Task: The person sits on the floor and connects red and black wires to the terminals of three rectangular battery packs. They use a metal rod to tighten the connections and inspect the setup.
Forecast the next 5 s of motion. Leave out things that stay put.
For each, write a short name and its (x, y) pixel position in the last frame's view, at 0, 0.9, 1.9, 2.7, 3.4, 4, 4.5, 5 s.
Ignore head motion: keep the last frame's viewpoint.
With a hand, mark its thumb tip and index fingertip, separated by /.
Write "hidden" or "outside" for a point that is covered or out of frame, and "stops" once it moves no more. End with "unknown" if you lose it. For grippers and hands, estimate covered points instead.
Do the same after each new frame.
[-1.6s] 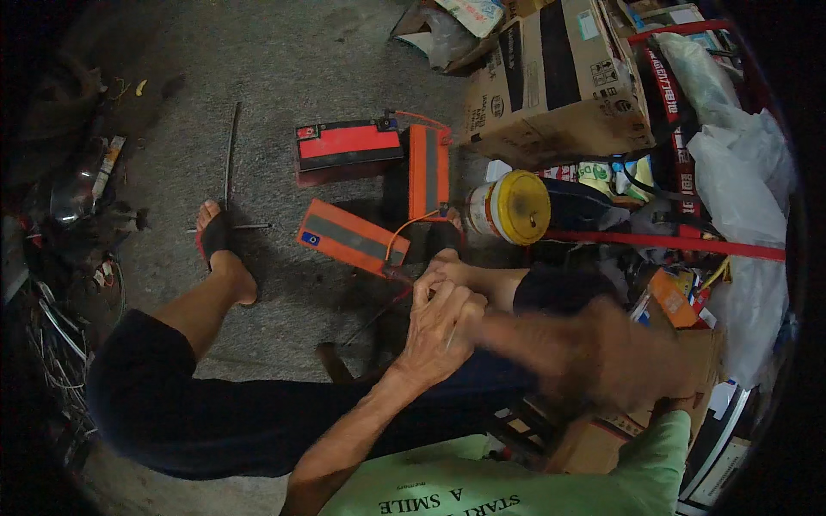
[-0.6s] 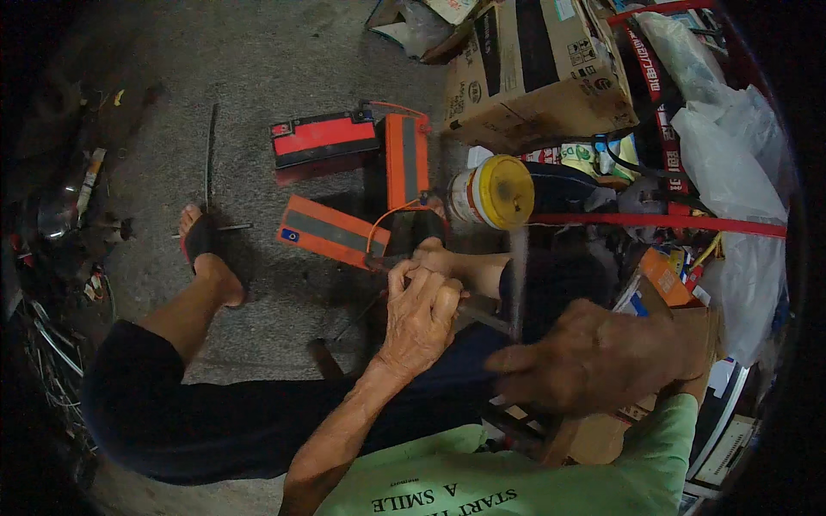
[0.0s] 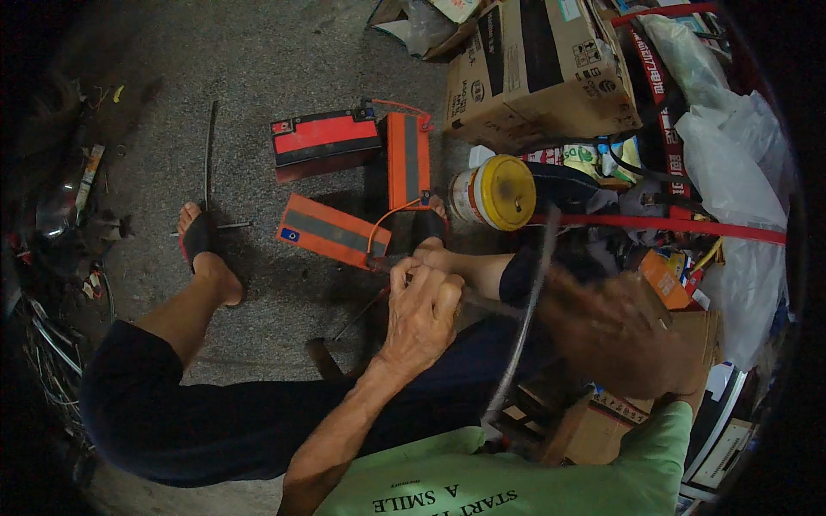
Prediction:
metal T-handle socket wrench: (490, 304) (483, 327) (476, 307) (482, 313) (489, 307) (467, 334) (498, 315) (519, 293)
left hand: (450, 296)/(458, 286) (449, 302)/(458, 290) (427, 298)/(434, 282) (443, 310)/(457, 280) (447, 306)/(461, 285) (438, 311)/(448, 292) (469, 303)/(478, 285) (429, 287)/(432, 273)
right hand: (570, 317)/(535, 279) (578, 362)/(536, 365) (596, 264)/(587, 233) (578, 269)/(568, 255) (509, 409)/(501, 354) (535, 404)/(519, 356) (546, 347)/(534, 314) (596, 312)/(596, 294)

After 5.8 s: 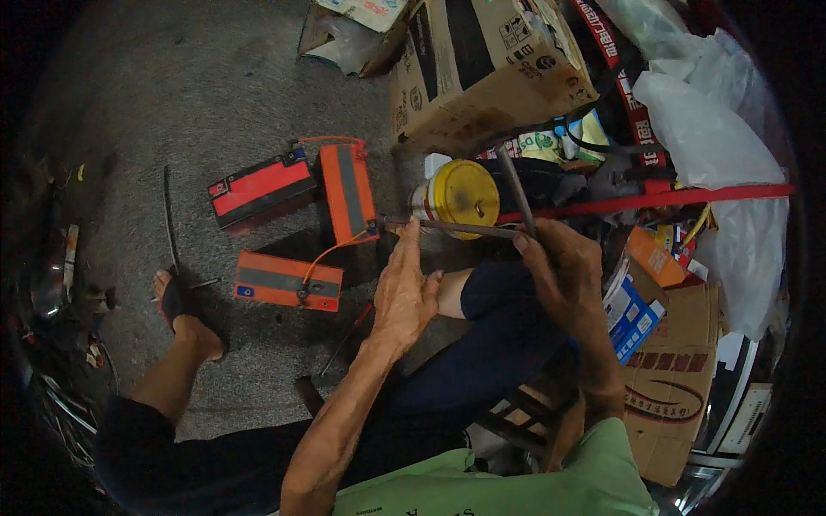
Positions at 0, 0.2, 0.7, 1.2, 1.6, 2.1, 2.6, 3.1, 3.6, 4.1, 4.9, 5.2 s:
metal T-handle socket wrench: (480, 231) (483, 229) (480, 232) (477, 234) (476, 234) (476, 241) (471, 197) (465, 200) (475, 220) (450, 223) (468, 234) (448, 235)
left hand: (434, 277)/(411, 222) (437, 273)/(420, 217) (439, 277)/(422, 220) (434, 280)/(416, 224) (431, 279)/(416, 220) (431, 281)/(412, 225) (450, 170)/(429, 151) (404, 209)/(438, 219) (470, 234)/(475, 204) (458, 222)/(457, 209) (464, 242)/(468, 219) (465, 243)/(470, 225)
right hand: (525, 238)/(525, 232) (528, 236)/(529, 230) (524, 238)/(528, 233) (523, 240)/(524, 232) (520, 242)/(521, 233) (516, 253)/(520, 236) (495, 195)/(500, 176) (469, 205)/(473, 164) (522, 132)/(509, 128) (535, 213)/(528, 199) (535, 255)/(499, 230) (528, 268)/(482, 244)

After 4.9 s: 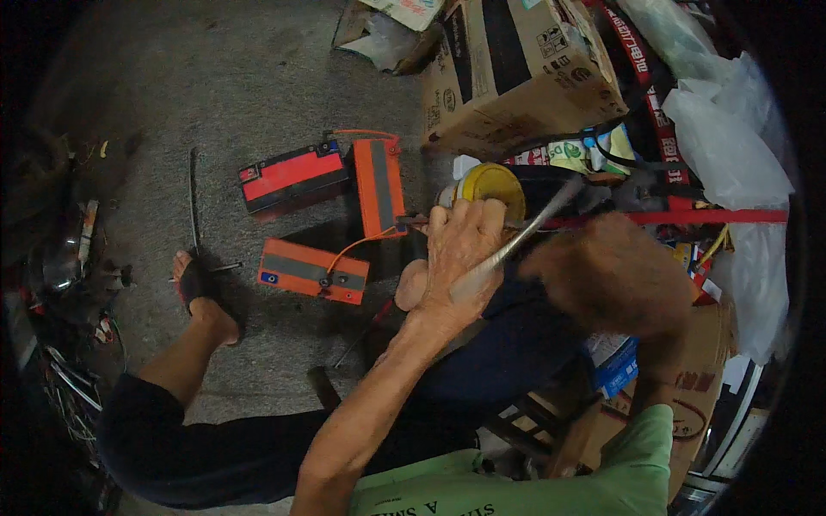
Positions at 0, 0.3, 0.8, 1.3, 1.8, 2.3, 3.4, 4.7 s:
metal T-handle socket wrench: (501, 237) (482, 237) (491, 238) (512, 230) (502, 213) (496, 239) (419, 224) (204, 365)
orange jumper wire with terminal bolts: (354, 245) (354, 245) (354, 245) (354, 245) (354, 245) (355, 243) hidden (339, 338)
left hand: (494, 245)/(500, 223) (495, 246)/(502, 229) (495, 245)/(498, 228) (483, 243)/(496, 216) (473, 230)/(485, 191) (477, 231)/(484, 207) (436, 201)/(422, 212) (167, 345)/(192, 327)
right hand: (565, 262)/(532, 236) (559, 274)/(520, 247) (556, 252)/(523, 224) (564, 237)/(542, 205) (573, 252)/(575, 250) (422, 251)/(430, 242) (400, 221)/(406, 215) (319, 282)/(315, 278)

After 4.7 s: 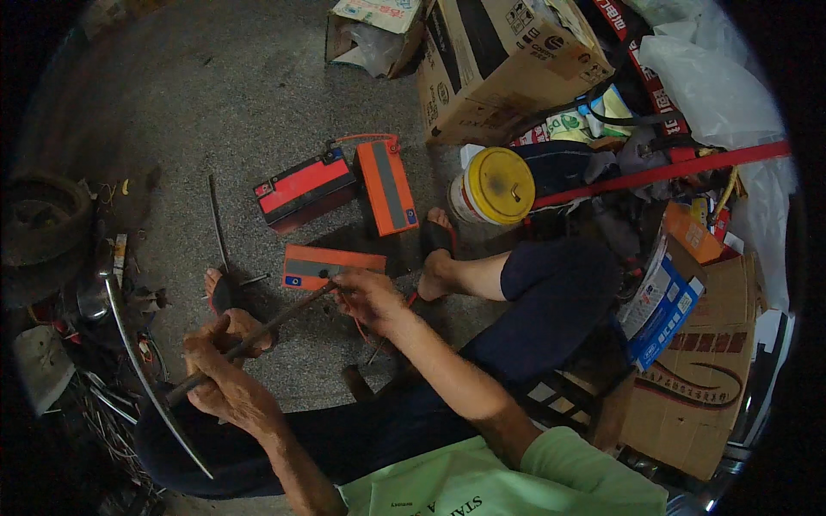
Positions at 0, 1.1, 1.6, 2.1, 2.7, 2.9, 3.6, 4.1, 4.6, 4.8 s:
metal T-handle socket wrench: (230, 353) (257, 325) (262, 322) (276, 321) (278, 312) (286, 300) stops
orange jumper wire with terminal bolts: (360, 329) (326, 326) (317, 326) (314, 327) (257, 245) (254, 234) (250, 234) (250, 236) (246, 244) (247, 245)
left hand: (195, 335)/(219, 324) (274, 300)/(277, 298) (283, 300)/(288, 299) (280, 298)/(293, 295) (279, 288)/(292, 277) (293, 276)/(295, 264) (300, 277)/(295, 268) stops
right hand: (338, 280)/(335, 277) (308, 291)/(302, 287) (298, 299)/(295, 289) (301, 284)/(298, 277) (278, 198)/(281, 194) (280, 183)/(284, 177) (278, 185)/(284, 179) stops

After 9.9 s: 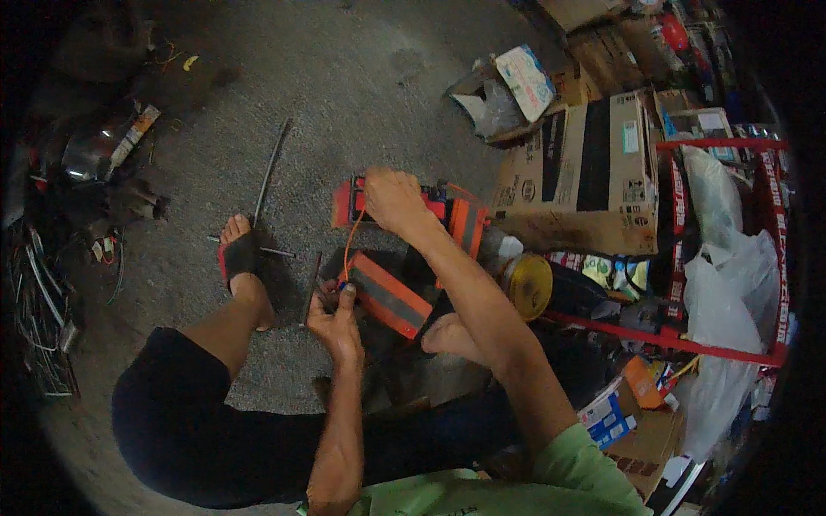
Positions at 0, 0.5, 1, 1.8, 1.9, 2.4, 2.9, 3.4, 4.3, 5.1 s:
metal T-handle socket wrench: (318, 294) (316, 292) (312, 296) (313, 297) (315, 297) (317, 306) (310, 303) (312, 311) (307, 309) (312, 304)
right hand: (370, 186)/(376, 186) (369, 180)/(379, 174) (371, 185)/(375, 182) (365, 186)/(374, 182) (364, 187)/(372, 182) (478, 250)/(464, 266) (451, 299)/(444, 308) (399, 310)/(413, 304) (416, 328)/(416, 326) (353, 289)/(351, 281)

